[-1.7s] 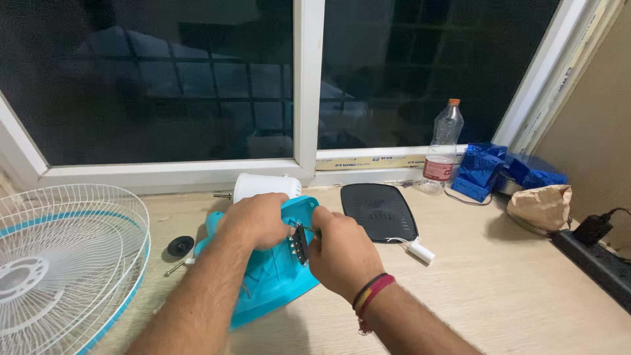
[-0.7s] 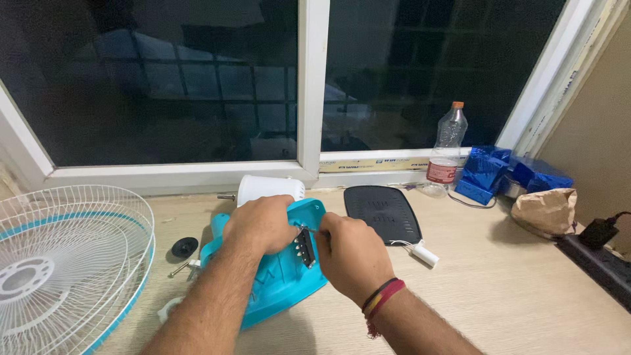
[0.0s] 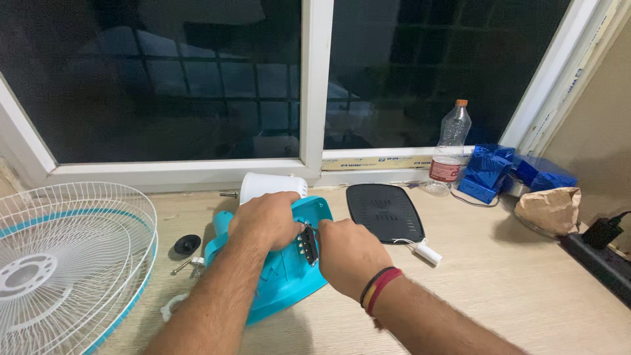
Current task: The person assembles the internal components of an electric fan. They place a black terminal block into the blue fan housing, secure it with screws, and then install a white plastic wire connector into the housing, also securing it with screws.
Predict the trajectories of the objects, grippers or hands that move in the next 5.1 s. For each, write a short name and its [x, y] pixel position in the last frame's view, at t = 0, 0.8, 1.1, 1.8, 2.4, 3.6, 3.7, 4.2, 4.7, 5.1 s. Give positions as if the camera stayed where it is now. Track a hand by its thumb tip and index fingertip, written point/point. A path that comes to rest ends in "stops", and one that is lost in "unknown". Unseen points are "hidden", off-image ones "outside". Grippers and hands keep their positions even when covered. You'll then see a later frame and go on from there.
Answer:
teal fan housing with white motor: [281, 260] [285, 262] [287, 258] [290, 257] [279, 251] [281, 251] [280, 252] [278, 246] stops
green screwdriver: [315, 229] [318, 230] [380, 253] [397, 272] [389, 281] stops
left hand: [302, 232]/[296, 203] [304, 232]/[298, 201] [309, 229]/[298, 200] [300, 209]/[295, 192] [257, 288]/[231, 264] [247, 292]/[232, 267] [245, 288]/[230, 270] [260, 290]/[248, 284] [242, 279]/[249, 277] [238, 278]/[246, 274]
right hand: [328, 246]/[328, 244] [323, 238]/[328, 245] [368, 253]/[370, 256] [382, 265]/[384, 257] [420, 267]/[413, 259] [325, 287]/[318, 278] [320, 290]/[314, 279] [264, 307]/[251, 262] [248, 286]/[261, 276] [283, 284]/[279, 275]

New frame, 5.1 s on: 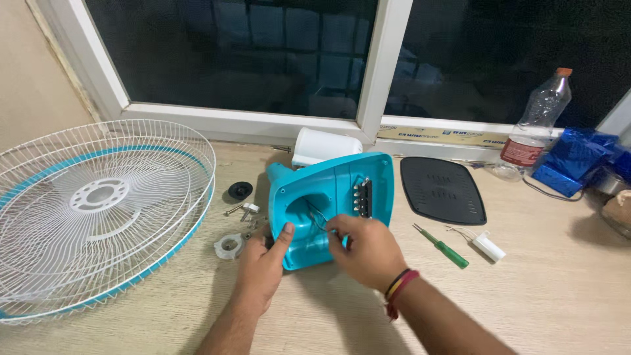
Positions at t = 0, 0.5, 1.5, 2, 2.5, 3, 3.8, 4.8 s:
white cylindrical connector with wires: [489, 248] [489, 248] [489, 248] [492, 243] [389, 244] [336, 242] [337, 241] [357, 234]
black base cover plate: [443, 190] [443, 190] [439, 190] [442, 204] stops
left hand: [289, 226]/[295, 226] [286, 223]/[290, 220] [298, 228]/[275, 207] [293, 240]/[278, 214] [290, 255]/[250, 220] [319, 269]/[328, 239] [268, 243]/[261, 236] [250, 222]/[241, 214]
right hand: [331, 240]/[328, 230] [387, 226]/[383, 220] [431, 221]/[427, 214] [472, 248]/[482, 237] [382, 248]/[386, 217] [332, 247]/[341, 229] [332, 246]/[337, 230] [354, 240]/[359, 223]

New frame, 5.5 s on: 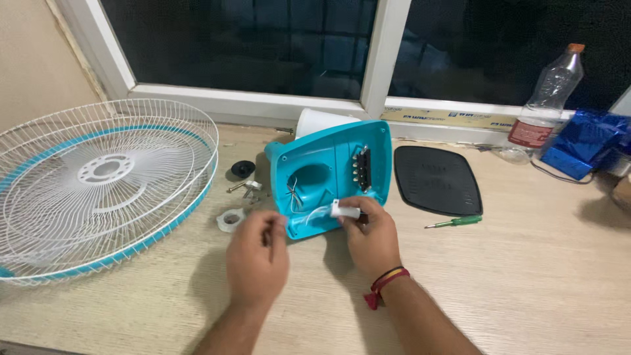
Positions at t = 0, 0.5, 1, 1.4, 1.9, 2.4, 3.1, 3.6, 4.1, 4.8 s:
white cylindrical connector with wires: [346, 211] [345, 211] [335, 210] [329, 217] [324, 216] [327, 199] [321, 198] [317, 194] [314, 193] [309, 194]
small metal screw: hidden hidden hidden hidden hidden [338, 207] [331, 197] [325, 194] [321, 190] [317, 190]
left hand: [282, 220]/[278, 219] [330, 211]/[331, 208] [327, 209]/[328, 213] [310, 217]/[307, 203] [320, 224]/[313, 211] [317, 207]/[309, 193] [321, 203]/[315, 185] [319, 201]/[314, 192] [317, 199]/[313, 187] [313, 199]/[311, 189]
right hand: [340, 217]/[337, 204] [342, 222]/[340, 206] [341, 211]/[340, 207] [337, 218]/[336, 211] [336, 219]/[334, 209] [339, 213]/[339, 208] [333, 199]/[332, 196] [330, 199]/[334, 189] [326, 195]/[334, 185] [323, 194]/[329, 187]

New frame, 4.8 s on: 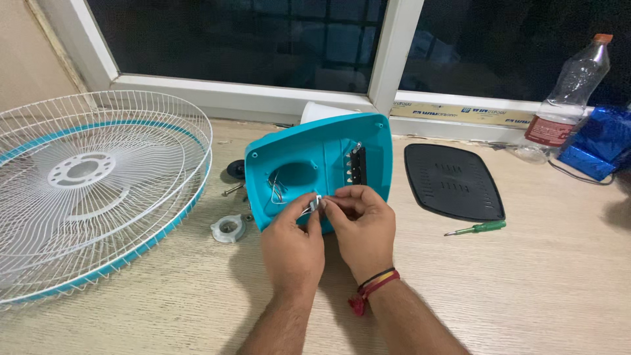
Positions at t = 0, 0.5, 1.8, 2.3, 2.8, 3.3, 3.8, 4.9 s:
small metal screw: [321, 198] [320, 196] [318, 202] [327, 205] [327, 208] [323, 210] [322, 211] hidden
left hand: [318, 209]/[315, 198] [314, 214]/[307, 195] [309, 200]/[309, 209] [315, 216]/[300, 196] [320, 218]/[306, 203] [317, 210]/[320, 209] [317, 212]/[318, 208] [314, 211]/[317, 205]
right hand: [328, 203]/[335, 195] [325, 200]/[333, 193] [321, 208]/[330, 199] [327, 207]/[340, 193] [327, 212]/[340, 192] [327, 215]/[341, 193] [327, 216]/[340, 197] [337, 212]/[333, 212]

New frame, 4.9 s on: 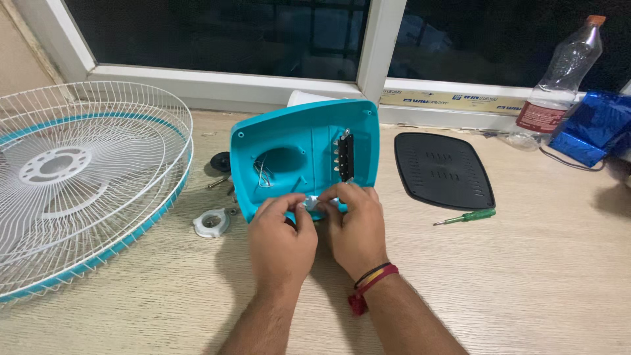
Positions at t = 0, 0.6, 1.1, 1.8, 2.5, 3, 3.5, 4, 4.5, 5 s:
white cylindrical connector with wires: [312, 203] [308, 197] [305, 198] [317, 210] [328, 222] [327, 217] [295, 201] [308, 204] [302, 202] [296, 196]
left hand: [301, 205]/[304, 198] [291, 203]/[295, 186] [302, 203]/[304, 189] [310, 204]/[311, 198] [319, 210]/[315, 206] [317, 208]/[313, 205] [297, 198]/[297, 192] [302, 201]/[305, 196] [292, 200]/[286, 178] [293, 204]/[288, 175]
right hand: [325, 206]/[322, 206] [314, 201]/[315, 196] stops

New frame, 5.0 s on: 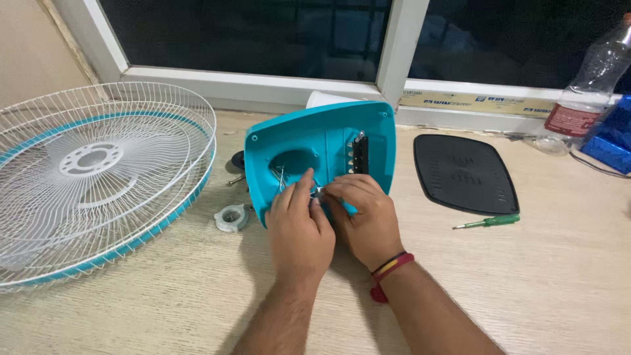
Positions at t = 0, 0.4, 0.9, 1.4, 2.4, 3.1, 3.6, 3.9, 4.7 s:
left hand: [315, 203]/[310, 174] [310, 198]/[311, 177] [309, 208]/[299, 162] [308, 206]/[298, 166] [311, 209]/[296, 167] [312, 211]/[313, 171] [314, 212]/[314, 178] stops
right hand: [326, 201]/[326, 190] [324, 198]/[322, 189] [323, 194]/[321, 188] [323, 191]/[319, 187] [322, 202]/[323, 191] [328, 197]/[326, 193] [329, 191]/[327, 186] [328, 189]/[324, 184] [330, 185]/[326, 181]

